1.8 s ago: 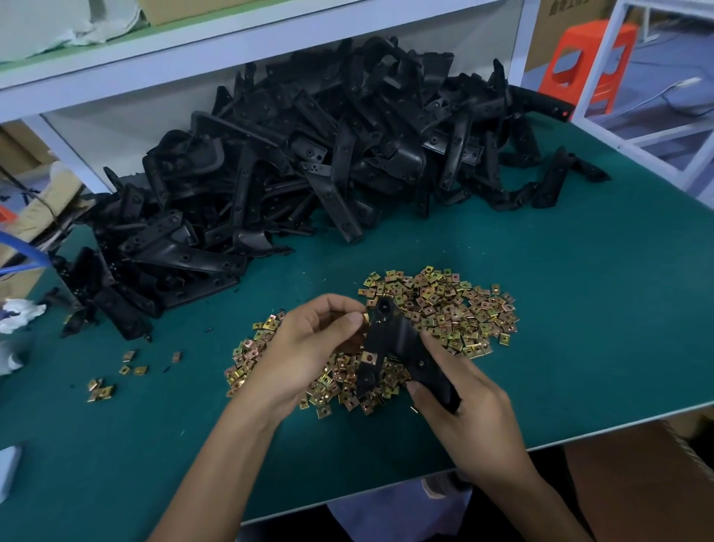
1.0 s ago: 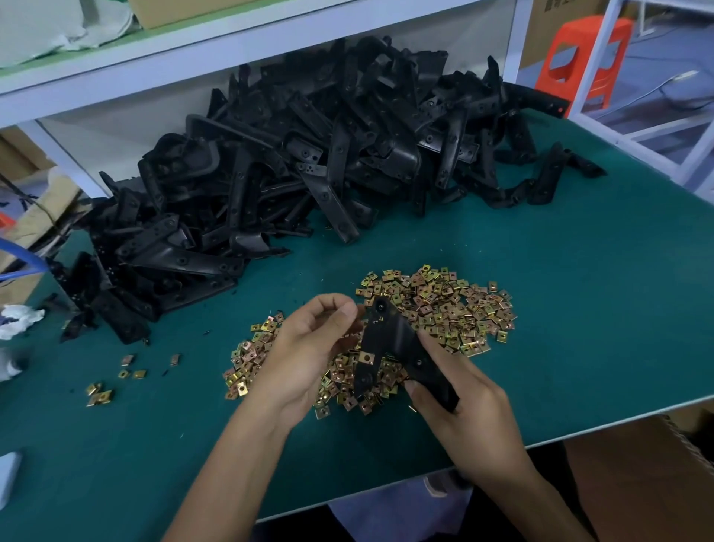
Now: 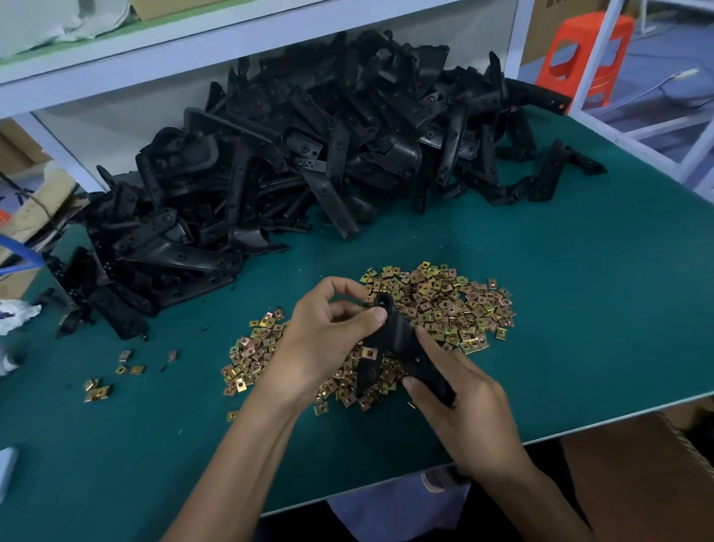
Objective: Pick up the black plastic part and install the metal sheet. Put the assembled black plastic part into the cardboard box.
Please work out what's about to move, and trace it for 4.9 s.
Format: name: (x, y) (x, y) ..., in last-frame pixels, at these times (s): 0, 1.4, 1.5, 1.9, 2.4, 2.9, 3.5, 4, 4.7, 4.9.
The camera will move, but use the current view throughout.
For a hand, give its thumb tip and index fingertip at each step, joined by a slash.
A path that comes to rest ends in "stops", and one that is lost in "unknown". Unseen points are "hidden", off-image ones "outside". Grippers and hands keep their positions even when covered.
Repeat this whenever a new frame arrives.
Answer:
black angled plastic part: (238, 177) (238, 177) (238, 177) (238, 177) (233, 172) (271, 196) (420, 317) (417, 314) (423, 319) (423, 319)
left hand: (382, 310)/(371, 297) (428, 374)/(436, 360) (424, 379)/(429, 363) (292, 314)/(299, 313) (242, 220)/(224, 210) (289, 259)/(298, 261) (273, 320)/(279, 321) (280, 313)/(279, 315) (362, 321)/(376, 308) (368, 322)/(384, 310)
right hand: (408, 383)/(418, 326) outside outside (517, 368)/(520, 354) unknown

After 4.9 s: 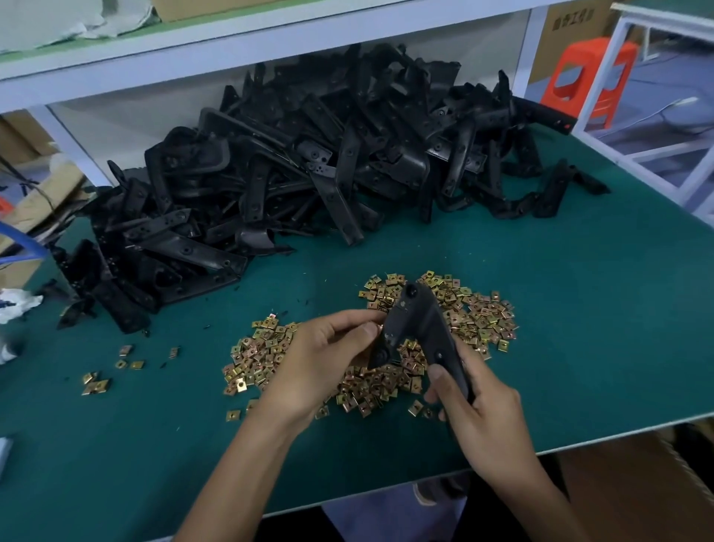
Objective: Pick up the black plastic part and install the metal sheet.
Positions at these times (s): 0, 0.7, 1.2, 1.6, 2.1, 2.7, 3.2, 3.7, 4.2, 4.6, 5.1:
black angled plastic part: (431, 326) (429, 329) (426, 328) (419, 327) (414, 325) (411, 326) (412, 326) (416, 329) (423, 303) (401, 292) (393, 328)
small brass metal clip: (378, 329) (387, 338) (384, 338) (381, 337) (382, 337) (381, 337) (381, 337) (381, 338) (386, 304) (366, 288) (358, 333)
small brass metal clip: hidden hidden hidden hidden (269, 302) (283, 308) (295, 317) (302, 305) (404, 352) (373, 345) (317, 323)
left hand: (373, 327)/(390, 316) (387, 335)/(402, 329) (266, 314)/(279, 313) (266, 319)/(269, 323) (265, 297)/(265, 300) (270, 301)/(291, 304) (282, 304)/(300, 312) (299, 310)/(307, 298) (401, 358)/(413, 341) (363, 346)/(367, 338) (311, 328)/(321, 320)
right hand: (436, 373)/(434, 334) (433, 373)/(429, 335) (429, 376)/(429, 339) (426, 375)/(427, 344) (423, 377)/(422, 345) (424, 377)/(421, 346) (426, 376)/(421, 351) (427, 374)/(425, 344) (411, 354)/(403, 353) (403, 334)/(392, 342) (399, 369)/(421, 304)

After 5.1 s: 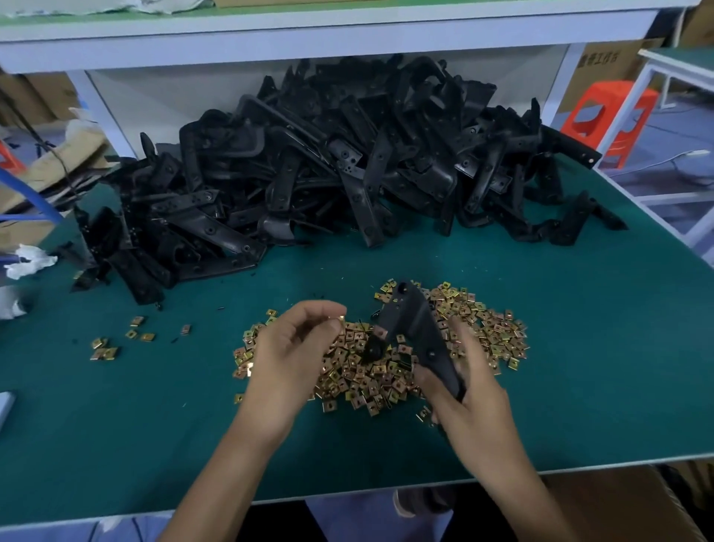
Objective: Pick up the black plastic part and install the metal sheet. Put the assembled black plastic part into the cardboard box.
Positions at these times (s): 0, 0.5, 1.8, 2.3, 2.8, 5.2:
black angled plastic part: (424, 330) (416, 347) (429, 351) (468, 359) outside hidden
black angled plastic part: (282, 182) (282, 182) (282, 182) (282, 182) hidden (488, 338)
small brass metal clip: (379, 332) (374, 358) hidden hidden outside hidden
small brass metal clip: (341, 317) (379, 314) (397, 325) (444, 322) outside hidden
left hand: (334, 321)/(346, 315) (369, 319)/(382, 314) (413, 333)/(395, 318) (462, 339)/(445, 324) (615, 490)/(605, 418) (471, 393)/(437, 388)
right hand: (417, 372)/(445, 312) (418, 399)/(429, 351) (418, 392)/(434, 345) (448, 400)/(473, 354) outside (484, 362)/(459, 369)

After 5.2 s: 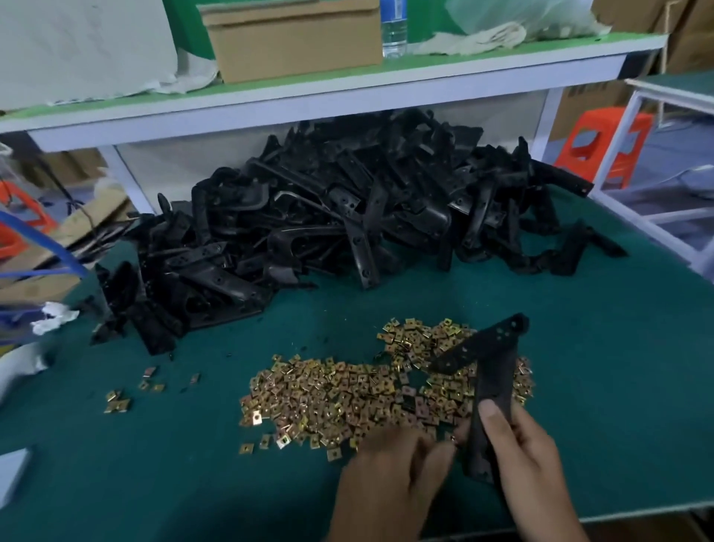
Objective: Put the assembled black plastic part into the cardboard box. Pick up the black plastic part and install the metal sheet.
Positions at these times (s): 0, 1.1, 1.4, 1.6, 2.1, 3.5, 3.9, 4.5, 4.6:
black angled plastic part: (494, 374) (486, 365) (458, 372) (447, 375) (445, 384) (494, 373) (467, 379) (438, 390) (437, 389)
small brass metal clip: hidden hidden (374, 373) (374, 362) (393, 369) (461, 356) (426, 371) (392, 399) (390, 398)
small brass metal clip: hidden hidden hidden hidden hidden hidden (380, 369) (380, 351) (382, 351)
left hand: (474, 438)/(442, 431) (422, 438)/(422, 441) (365, 375)/(373, 370) (362, 361)/(372, 354) (385, 370)/(397, 358) (440, 445)/(435, 448) (365, 375)/(377, 367) (371, 353)/(383, 346) (376, 354)/(384, 346)
right hand: (484, 404)/(461, 411) (478, 403)/(467, 420) (456, 413)/(451, 418) (449, 415)/(440, 423) (447, 419)/(439, 423) (496, 403)/(481, 413) (476, 409)/(465, 426) (449, 423)/(443, 435) (449, 424)/(445, 437)

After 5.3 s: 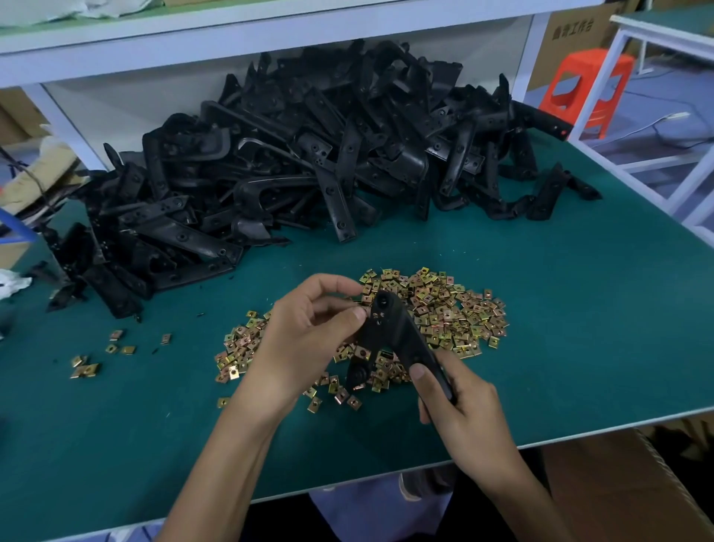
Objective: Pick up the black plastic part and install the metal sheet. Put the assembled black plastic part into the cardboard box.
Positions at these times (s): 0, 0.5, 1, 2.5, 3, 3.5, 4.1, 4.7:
black angled plastic part: (406, 339) (404, 340) (433, 322) hidden hidden hidden hidden hidden
black angled plastic part: (178, 237) (178, 237) (178, 237) hidden (171, 233) (202, 231) (183, 209) (430, 340)
small brass metal clip: (361, 353) (361, 356) (388, 323) hidden hidden hidden hidden hidden
small brass metal clip: (364, 308) (377, 320) (409, 292) hidden hidden hidden hidden hidden
left hand: (364, 310)/(365, 292) (381, 316)/(380, 294) (403, 341)/(386, 321) (483, 411)/(502, 411) (184, 248)/(144, 235) (183, 228)/(181, 239) (215, 220)/(225, 233) (408, 360)/(403, 364)
right hand: (416, 367)/(418, 384) (411, 371)/(414, 383) (442, 354)/(431, 370) (624, 418)/(611, 410) (417, 474)/(409, 468) (423, 376)/(424, 355) (430, 383)/(424, 368) (430, 368)/(421, 348)

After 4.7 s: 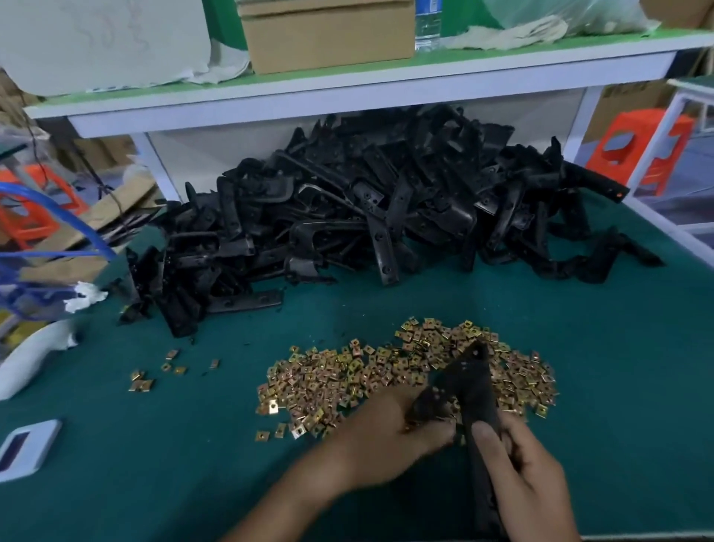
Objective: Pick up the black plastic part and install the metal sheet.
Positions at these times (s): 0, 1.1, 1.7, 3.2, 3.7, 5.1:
black angled plastic part: (476, 402) (494, 399) (496, 406) (486, 395) stops
small brass metal clip: hidden (409, 354) (415, 371) (432, 390) stops
left hand: (452, 420)/(444, 423) (399, 360)/(410, 347) (413, 372)/(416, 378) (377, 350)/(381, 362) (366, 339)/(359, 342) (351, 312)/(359, 302)
right hand: (476, 433)/(465, 408) (484, 421)/(474, 428) (484, 424)/(472, 418) (482, 420)/(477, 435) (480, 420)/(476, 434) (480, 420)/(474, 429)

